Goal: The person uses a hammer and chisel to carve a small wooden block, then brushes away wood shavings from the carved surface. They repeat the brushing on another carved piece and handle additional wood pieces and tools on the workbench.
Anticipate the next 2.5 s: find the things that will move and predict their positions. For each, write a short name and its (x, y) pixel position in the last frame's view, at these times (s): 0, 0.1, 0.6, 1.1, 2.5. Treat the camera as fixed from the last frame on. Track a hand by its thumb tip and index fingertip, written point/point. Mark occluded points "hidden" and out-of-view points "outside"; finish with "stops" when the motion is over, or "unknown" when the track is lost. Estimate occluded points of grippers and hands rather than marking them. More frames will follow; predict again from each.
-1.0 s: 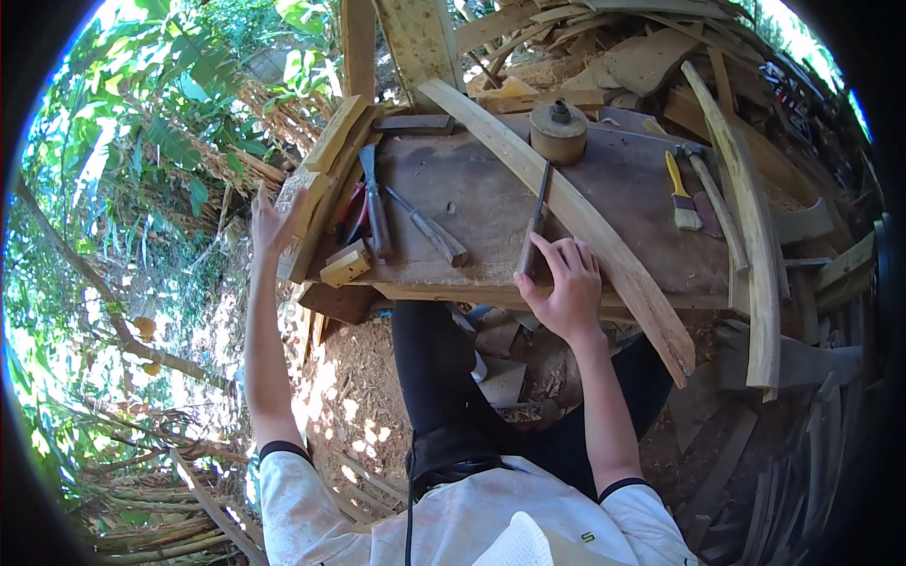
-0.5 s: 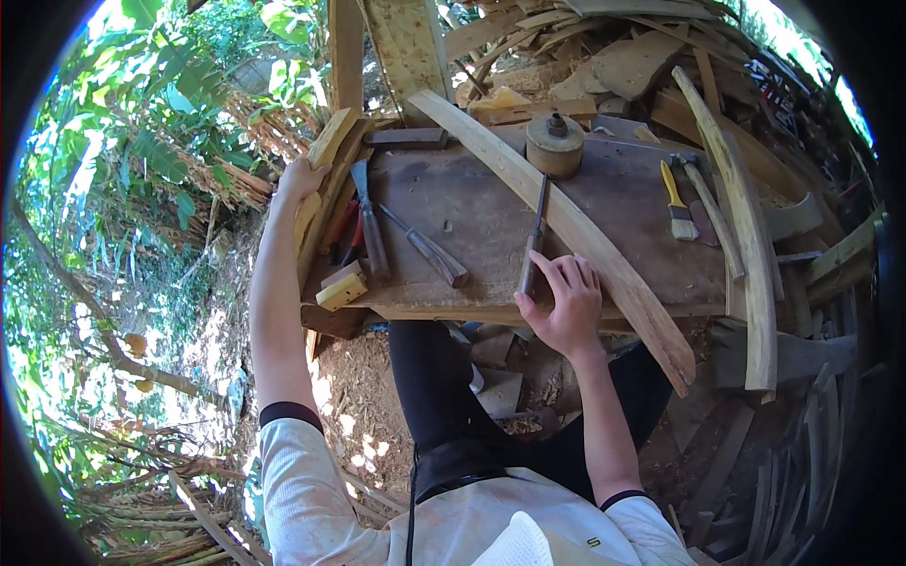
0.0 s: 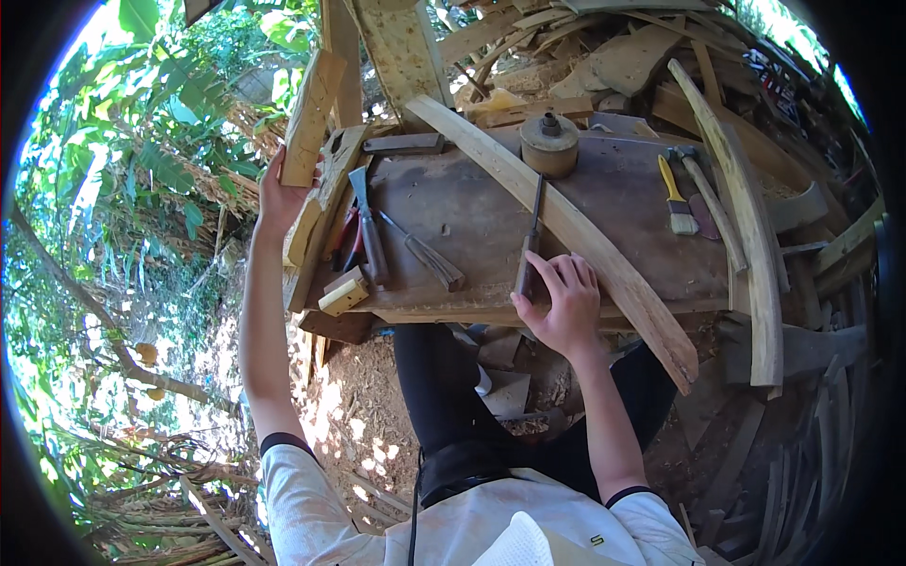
short rectangular yellowish wooden block: (313, 119) (319, 116) (512, 271) (835, 418) hidden
left hand: (279, 147)/(311, 143) (281, 146)/(317, 140) (462, 301)/(473, 243) (587, 343)/(607, 276) (548, 271)/(550, 245)
right hand: (516, 294)/(530, 255) (516, 294)/(530, 255) (552, 317)/(598, 248) (817, 462)/(821, 440) unknown

